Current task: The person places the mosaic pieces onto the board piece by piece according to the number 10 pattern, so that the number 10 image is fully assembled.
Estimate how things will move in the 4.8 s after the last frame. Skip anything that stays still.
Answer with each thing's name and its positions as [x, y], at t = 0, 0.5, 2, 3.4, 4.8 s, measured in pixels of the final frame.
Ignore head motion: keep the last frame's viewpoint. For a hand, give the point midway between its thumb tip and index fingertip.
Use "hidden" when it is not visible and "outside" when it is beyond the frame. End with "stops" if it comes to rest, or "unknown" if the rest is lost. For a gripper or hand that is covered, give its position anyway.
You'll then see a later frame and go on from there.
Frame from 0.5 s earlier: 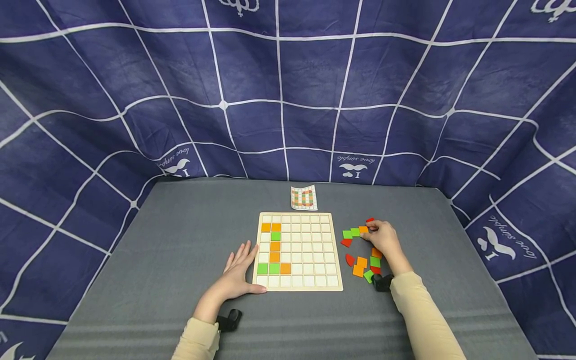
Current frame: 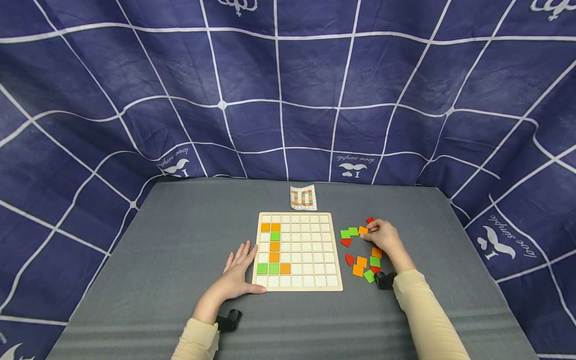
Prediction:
orange square tile: [363, 230] [363, 230] [308, 225] stops
right hand: [365, 235] [364, 236] [306, 225] [338, 210] [368, 226]

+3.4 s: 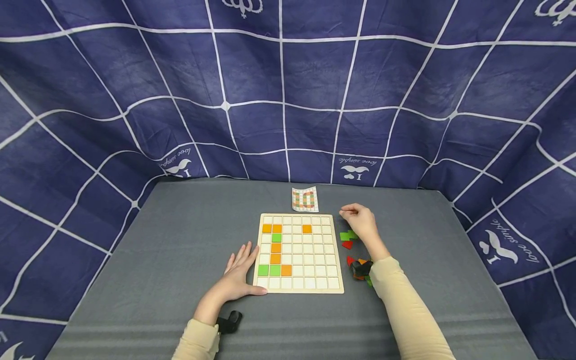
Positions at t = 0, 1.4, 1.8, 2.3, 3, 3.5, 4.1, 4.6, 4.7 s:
red quarter-circle tile: hidden [369, 222] [355, 216] [324, 222] [317, 228] stops
right hand: [340, 212] [370, 228] [355, 220] [323, 224] [316, 230] [319, 227] [346, 230] [350, 236] [351, 237]

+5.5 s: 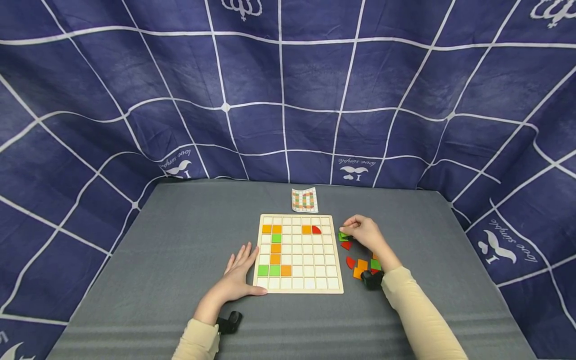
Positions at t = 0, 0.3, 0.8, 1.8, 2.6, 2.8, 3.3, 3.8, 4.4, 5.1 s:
green square tile: [344, 234] [326, 236] [318, 239] stops
green square tile: [343, 239] [343, 239] [343, 239] [343, 239] [343, 236] [343, 236] [345, 233] [332, 233] [319, 248] [319, 248]
right hand: [341, 230] [323, 233] [314, 238] [333, 227] [340, 240] [341, 240] [343, 236] [331, 233] [317, 249] [331, 241]

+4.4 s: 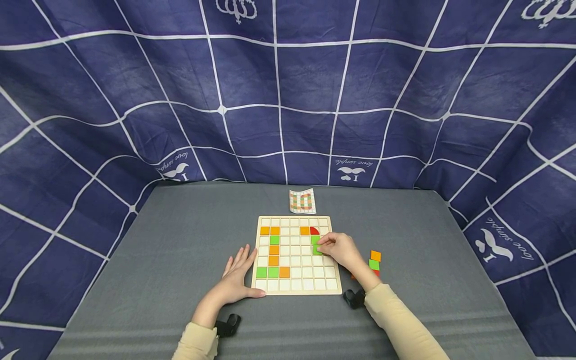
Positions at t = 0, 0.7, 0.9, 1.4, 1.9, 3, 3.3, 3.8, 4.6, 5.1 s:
orange square tile: [375, 256] [375, 256] [375, 256] [375, 256] [376, 255] [349, 251] [328, 254] [318, 260] stops
right hand: [315, 250] [328, 242] [346, 236] [371, 247] [375, 258] [347, 251] [327, 255] [314, 261] [336, 239] [344, 244]

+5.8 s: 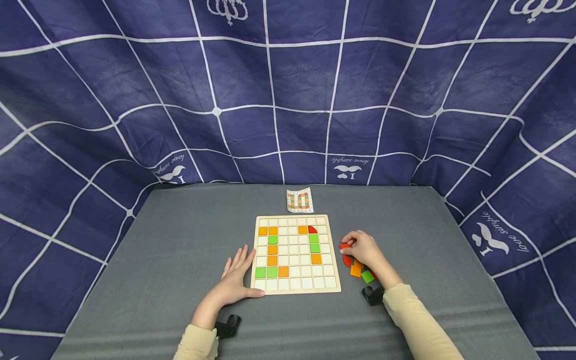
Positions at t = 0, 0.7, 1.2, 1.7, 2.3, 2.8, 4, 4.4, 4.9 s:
red quarter-circle tile: [345, 245] [343, 248] [320, 265] [317, 270] stops
green square tile: [370, 262] [370, 262] [370, 262] [370, 262] [370, 262] hidden [370, 261] [365, 256] [321, 261]
right hand: [341, 251] [334, 249] [319, 265] [314, 272] [315, 268] [350, 249] [367, 265] [363, 257] [319, 261]

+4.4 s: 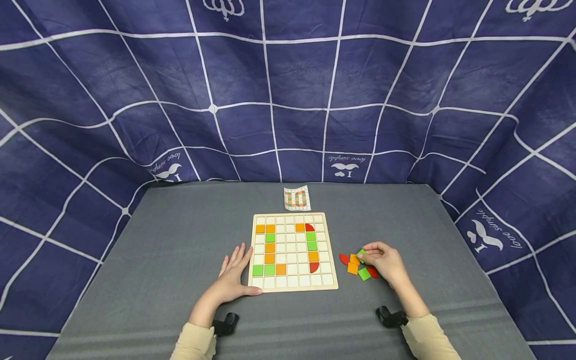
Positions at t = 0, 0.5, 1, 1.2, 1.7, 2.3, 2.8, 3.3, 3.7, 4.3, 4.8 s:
green square tile: [362, 254] [318, 259] [303, 266] [303, 268] [303, 269] [303, 269] [303, 269] [303, 269] [303, 269] [303, 269] hidden
red quarter-circle tile: [344, 259] [344, 259] [344, 259] [344, 259] [344, 259] [344, 259] [345, 258] [334, 254] [305, 257] [291, 266] [292, 268]
right hand: [360, 255] [316, 259] [298, 268] [299, 270] [304, 262] [340, 255] [340, 264] [329, 260] [300, 260] [287, 268] [288, 269]

